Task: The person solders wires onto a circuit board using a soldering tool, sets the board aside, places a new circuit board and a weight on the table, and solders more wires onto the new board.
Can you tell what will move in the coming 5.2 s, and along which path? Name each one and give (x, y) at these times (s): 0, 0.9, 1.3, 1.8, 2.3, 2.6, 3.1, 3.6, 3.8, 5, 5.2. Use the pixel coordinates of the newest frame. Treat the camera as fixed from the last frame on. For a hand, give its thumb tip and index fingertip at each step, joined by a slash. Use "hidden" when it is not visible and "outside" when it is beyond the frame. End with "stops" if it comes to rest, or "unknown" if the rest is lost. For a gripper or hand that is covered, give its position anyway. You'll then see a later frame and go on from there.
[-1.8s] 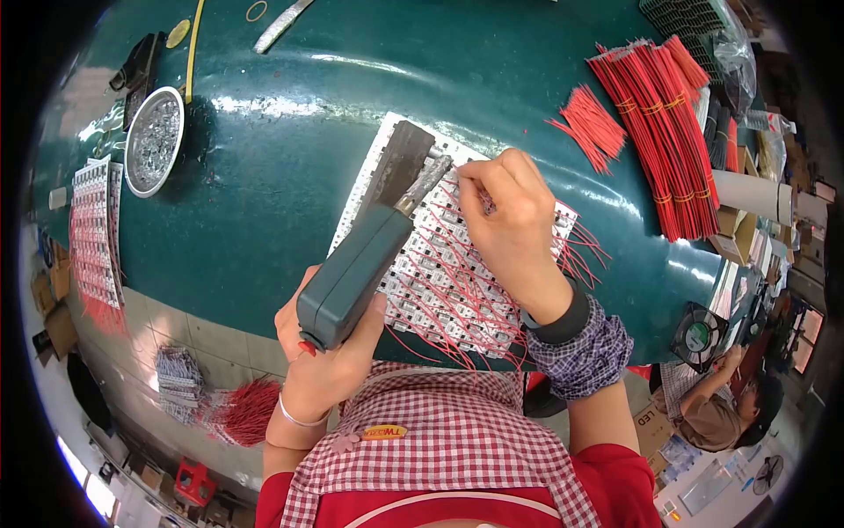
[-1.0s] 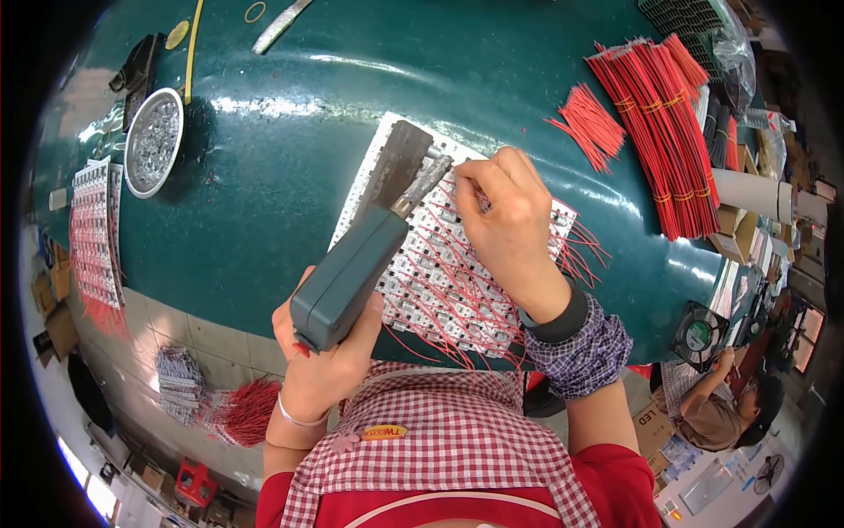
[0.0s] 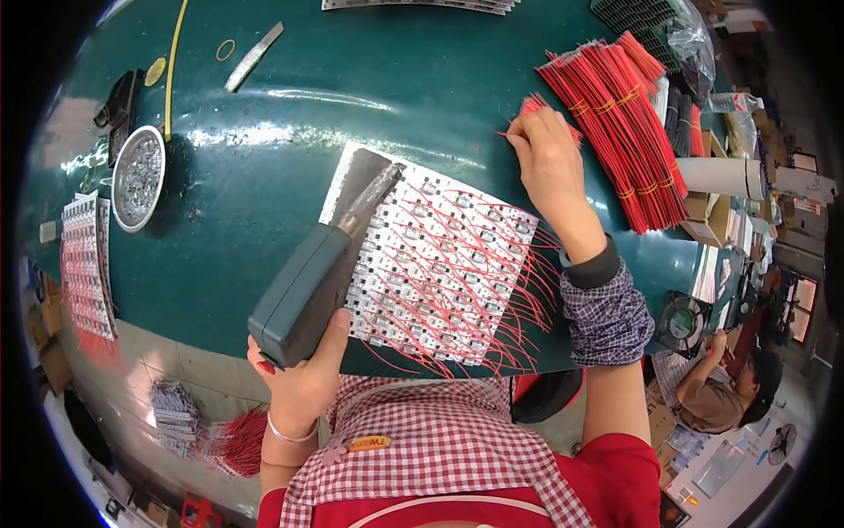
dark green soldering gun: (305, 286) (325, 280) (328, 279) (321, 284) (244, 310) (216, 330) (187, 352) (168, 361) (166, 368) (191, 331) (190, 333)
flat dark metal weight bar: (352, 191) (352, 191) (352, 191) (352, 191) (352, 191) (332, 267) (321, 271) (252, 214) (248, 210) (277, 182) (277, 182)
left hand: (335, 314)/(312, 284) (351, 305)/(339, 295) (353, 305)/(341, 292) (347, 312)/(334, 296) (297, 328)/(263, 298) (273, 337)/(230, 306) (232, 351)/(200, 334) (207, 356)/(184, 342) (203, 357)/(186, 345) (236, 336)/(207, 317) (233, 335)/(208, 317)
right hand: (513, 137)/(518, 132) (436, 179)/(432, 173) (438, 181)/(431, 172) (439, 185)/(431, 177) (452, 190)/(432, 174) (371, 231)/(344, 217) (366, 235)/(333, 214) (299, 198)/(288, 185) (290, 204)/(277, 182) (536, 137)/(538, 134) (545, 134)/(542, 129)

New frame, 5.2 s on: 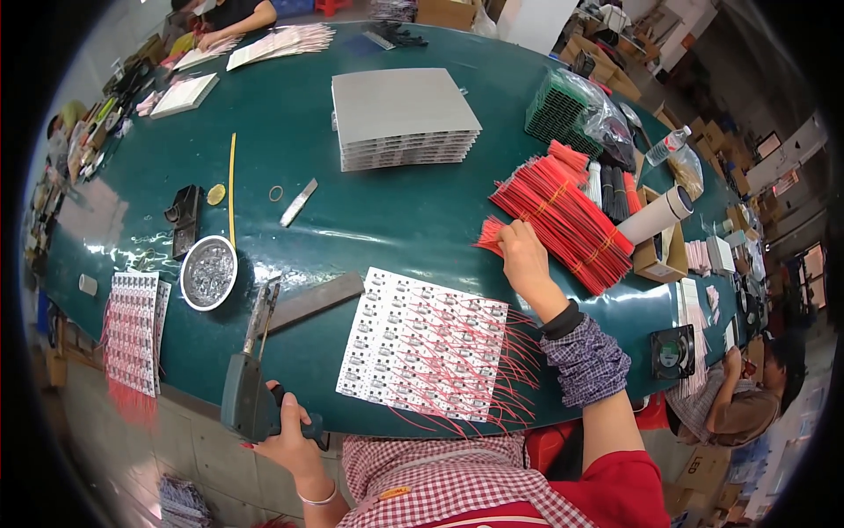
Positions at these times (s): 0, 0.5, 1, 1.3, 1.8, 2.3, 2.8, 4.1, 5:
dark green soldering gun: (248, 389) (252, 382) (267, 293) hidden hidden hidden hidden (283, 264) (304, 360)
small bunch of short red wires: (496, 235) (500, 232) hidden hidden hidden hidden hidden hidden (397, 280)
left hand: (285, 395)/(264, 381) (285, 390)/(268, 377) (279, 364)/(273, 371) (275, 334)/(261, 330) (277, 329)/(263, 322) (278, 325)/(267, 319) (271, 328)/(261, 325) (291, 338)/(282, 341) (329, 377)/(305, 353)
right hand: (505, 243)/(502, 240) (505, 240)/(502, 237) (464, 240)/(462, 237) (457, 250)/(453, 244) (439, 251)/(434, 246) (433, 254)/(428, 247) (426, 259)/(424, 253) (401, 261)/(400, 254) (417, 284)/(407, 276)

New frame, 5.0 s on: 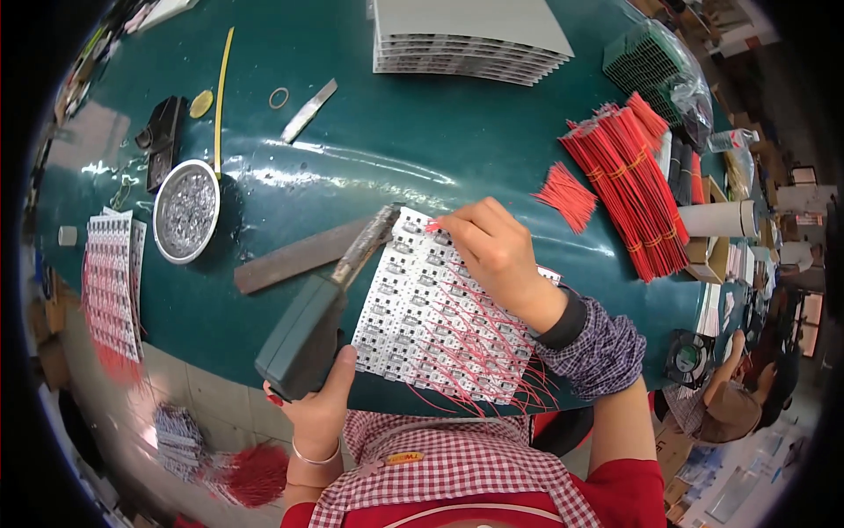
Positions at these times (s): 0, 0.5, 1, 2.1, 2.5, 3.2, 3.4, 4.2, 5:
dark green soldering gun: (307, 327) (341, 326) (351, 322) (343, 332) (354, 328) (334, 336) (294, 334) (285, 317) (273, 325)
small bunch of short red wires: (434, 226) (431, 236) (431, 237) (426, 247) (424, 246) (427, 243) (408, 246) hidden (405, 259)
left hand: (338, 349)/(308, 318) (367, 347)/(350, 334) (369, 343)/(359, 331) (364, 351)/(358, 342) (369, 349)/(360, 336) (360, 362)/(344, 347) (328, 349)/(310, 327) (315, 333)/(294, 310) (312, 339)/(282, 309)
right hand: (458, 234)/(447, 223) (457, 249)/(446, 232) (453, 248)/(445, 231) (457, 263)/(442, 241) (452, 261)/(436, 242) (446, 269)/(437, 243) (425, 275)/(426, 259) (500, 219)/(504, 214) (421, 273)/(421, 261)

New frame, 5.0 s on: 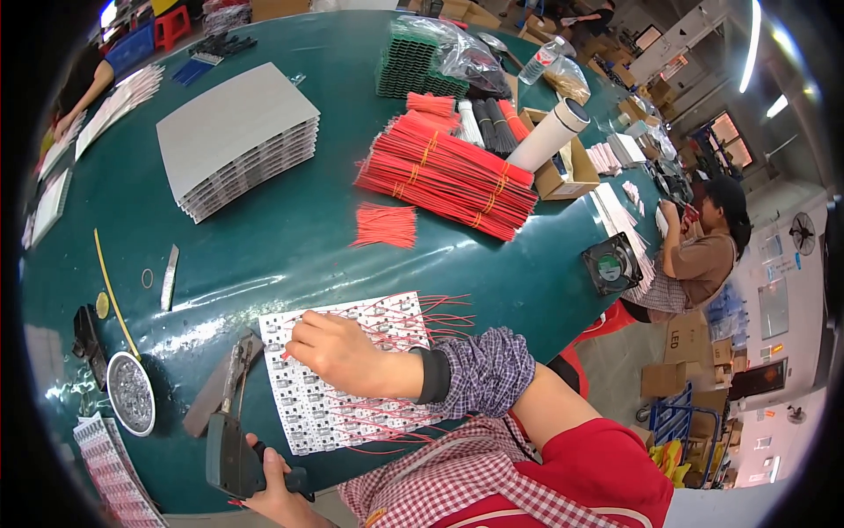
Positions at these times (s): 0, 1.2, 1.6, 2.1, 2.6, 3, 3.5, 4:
dark green soldering gun: (231, 451) (241, 448) (248, 448) (263, 445) (278, 442) stops
left hand: (263, 449)/(231, 437) (275, 451)/(243, 437) (281, 451)/(250, 438) (292, 449)/(264, 438) (310, 450)/(287, 444) (302, 446)/(286, 443) stops
right hand: (305, 358)/(297, 349) (308, 360)/(298, 351) (310, 360)/(299, 350) (317, 353)/(303, 345) (321, 349)/(304, 341) stops

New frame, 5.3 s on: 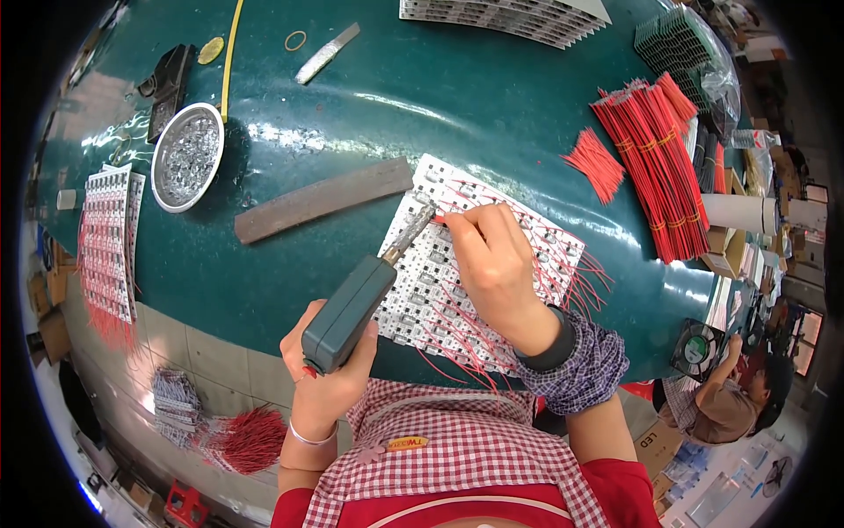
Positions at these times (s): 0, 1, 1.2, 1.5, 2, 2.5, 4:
dark green soldering gun: (352, 308) (333, 317) (328, 322) (337, 325) (346, 325) (333, 333) (341, 331)
small bunch of short red wires: (440, 219) (436, 219) (435, 225) (436, 228) (436, 229) (438, 227) (430, 238)
left hand: (368, 323)/(360, 312) (363, 333)/(349, 315) (356, 336)/(342, 319) (361, 342)/(348, 326) (364, 339)/(357, 329) (358, 346)/(348, 332) (359, 346)/(352, 336)
right hand: (462, 233)/(454, 218) (460, 237)/(454, 221) (460, 242)/(453, 227) (465, 242)/(451, 229) (461, 243)/(452, 229) (460, 242)/(453, 228) (450, 250)/(441, 240)

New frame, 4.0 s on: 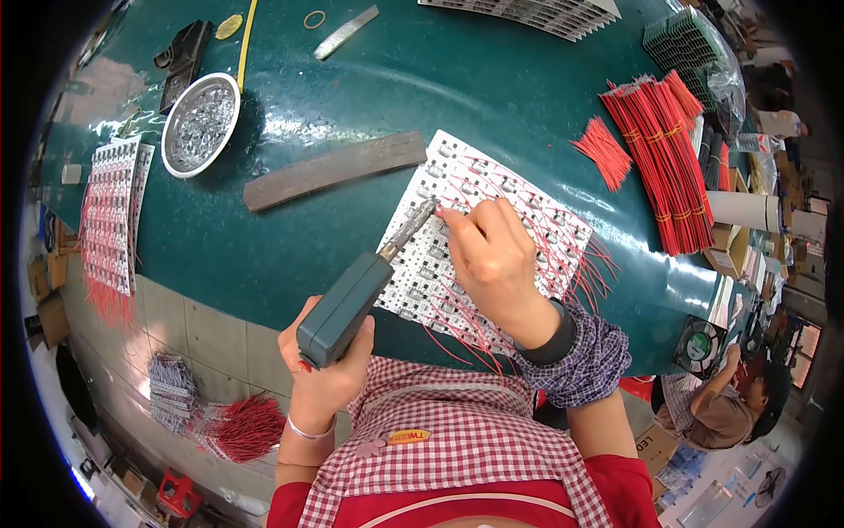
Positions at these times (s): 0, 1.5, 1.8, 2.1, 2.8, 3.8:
dark green soldering gun: (347, 304) (344, 319) (333, 331) (332, 329) (344, 326) (326, 333)
small bunch of short red wires: (440, 214) (435, 224) (436, 223) (437, 226) stops
left hand: (364, 321)/(358, 309) (362, 335)/(354, 326) (357, 342)/(351, 328) (354, 343)/(346, 325) (359, 341)/(353, 329) (352, 346)/(341, 331)
right hand: (460, 228)/(452, 216) (465, 237)/(449, 221) (465, 237)/(448, 221) (463, 239)/(450, 226) (453, 244)/(442, 235) (453, 242)/(442, 234)

